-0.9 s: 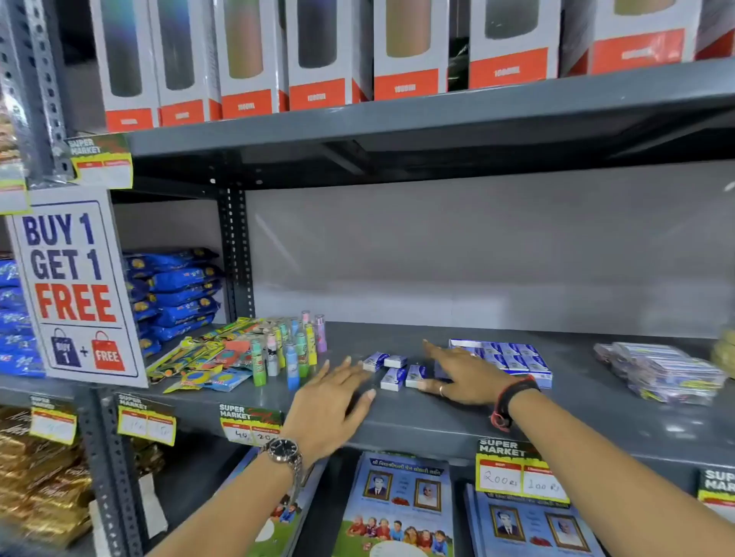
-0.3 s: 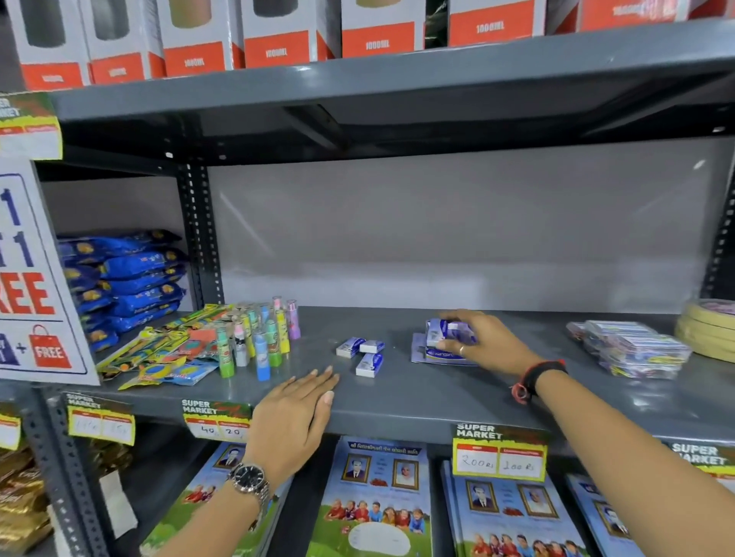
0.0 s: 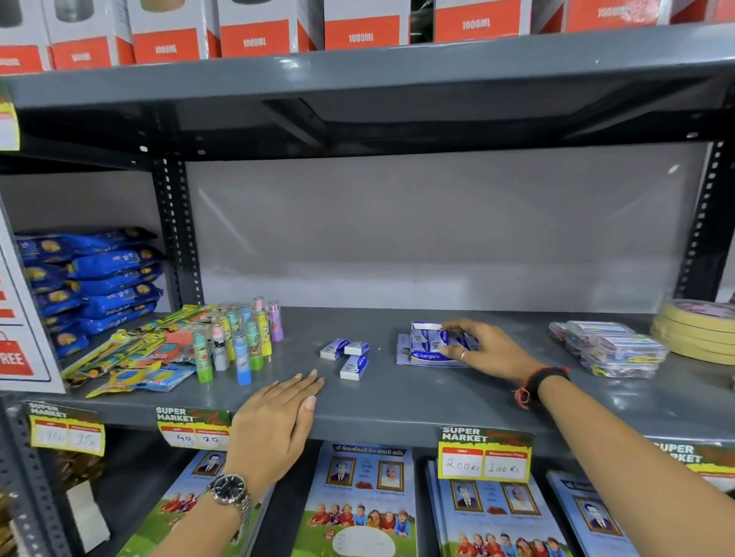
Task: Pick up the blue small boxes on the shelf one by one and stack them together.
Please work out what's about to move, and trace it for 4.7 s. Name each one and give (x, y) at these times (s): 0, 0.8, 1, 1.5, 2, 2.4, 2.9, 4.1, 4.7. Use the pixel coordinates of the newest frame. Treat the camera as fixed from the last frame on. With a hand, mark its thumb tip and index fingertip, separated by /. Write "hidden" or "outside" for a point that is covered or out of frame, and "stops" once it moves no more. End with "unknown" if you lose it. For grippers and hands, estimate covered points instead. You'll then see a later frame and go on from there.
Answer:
small blue staple box: (354, 368) (351, 366) (353, 368) (424, 337) (423, 341) hidden hidden hidden hidden
small blue staple box: (357, 348) (357, 348) (357, 348) (357, 348) (357, 348) (357, 348) (387, 332) hidden hidden
right hand: (442, 349)/(440, 329) (344, 377)/(357, 343) (347, 377)/(357, 345) (421, 346)/(429, 329) (416, 349)/(422, 335) (364, 359)/(370, 325) (381, 341)/(388, 316) (395, 327)/(394, 316) (325, 358)/(341, 335)

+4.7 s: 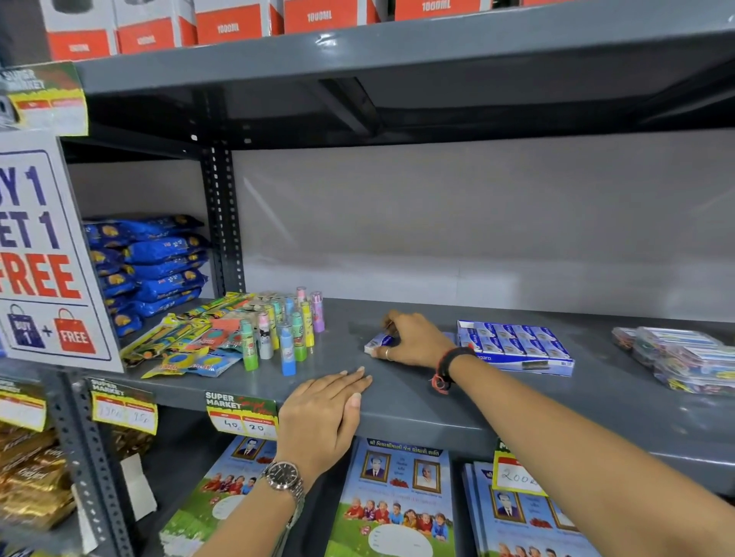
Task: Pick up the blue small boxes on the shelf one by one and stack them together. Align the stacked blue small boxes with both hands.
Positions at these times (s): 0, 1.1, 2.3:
small blue staple box: (379, 342) (474, 327) hidden
pack of blue staple boxes: (514, 348) (514, 348) (539, 334)
left hand: (356, 391)/(370, 382) (358, 388)/(372, 383) (483, 364)/(471, 324)
right hand: (369, 352)/(384, 329) (478, 336)/(476, 299) (513, 344)/(517, 333)

